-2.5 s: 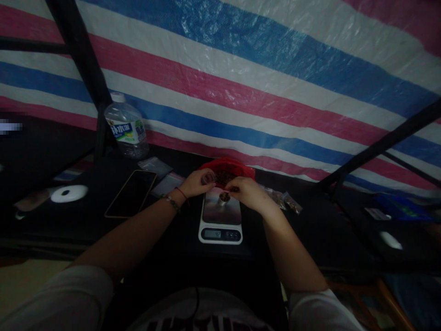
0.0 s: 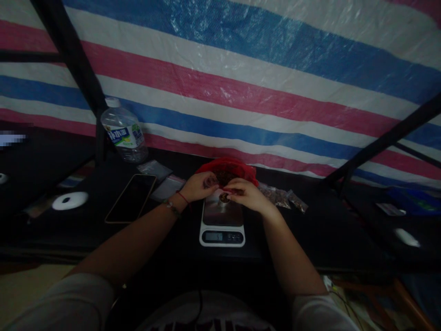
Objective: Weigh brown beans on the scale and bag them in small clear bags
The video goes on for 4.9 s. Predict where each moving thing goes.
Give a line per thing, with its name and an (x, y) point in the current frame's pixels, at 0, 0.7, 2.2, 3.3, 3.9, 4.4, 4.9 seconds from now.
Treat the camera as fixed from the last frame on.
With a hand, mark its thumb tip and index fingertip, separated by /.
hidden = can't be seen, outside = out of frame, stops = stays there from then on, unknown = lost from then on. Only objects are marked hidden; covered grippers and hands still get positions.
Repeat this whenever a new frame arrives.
small clear zip bag: (209, 183) (209, 182) (210, 178) (213, 182) (208, 179) (197, 181) (207, 171)
small clear plastic cup: (225, 198) (225, 198) (225, 198) (227, 179) (223, 178) (222, 198) (222, 198)
left hand: (217, 187)/(216, 183) (217, 187)/(216, 183) (216, 186)/(215, 167) (220, 191)/(217, 181) (217, 186)/(214, 179) (198, 167)/(208, 169) (207, 174)/(208, 169)
right hand: (227, 198)/(223, 191) (224, 200)/(221, 199) (210, 181)/(207, 182) (224, 187)/(224, 173) (223, 186)/(220, 170) (223, 188)/(218, 173) (210, 167)/(212, 166)

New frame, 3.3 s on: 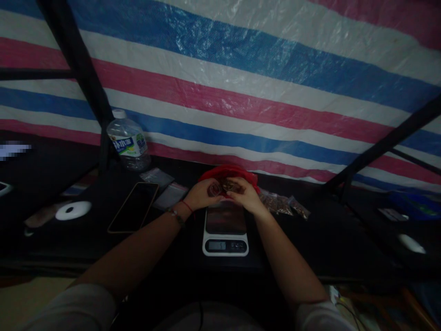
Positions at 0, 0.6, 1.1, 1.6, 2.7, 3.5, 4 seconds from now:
small clear zip bag: (216, 189) (211, 186) (200, 189) (210, 179) (212, 182) (210, 184) (211, 187)
small clear plastic cup: (229, 187) (225, 186) (225, 206) stops
left hand: (223, 198)/(220, 189) (219, 193)/(217, 186) (201, 175)/(210, 177) (210, 182)/(210, 177) (206, 174)/(204, 175) (209, 177)/(208, 178) (210, 180)/(211, 180)
right hand: (227, 194)/(226, 180) (225, 194)/(222, 178) (226, 196)/(221, 181) (213, 175)/(214, 174) (219, 175)/(218, 177) (213, 178)/(212, 179) (212, 179)/(211, 182)

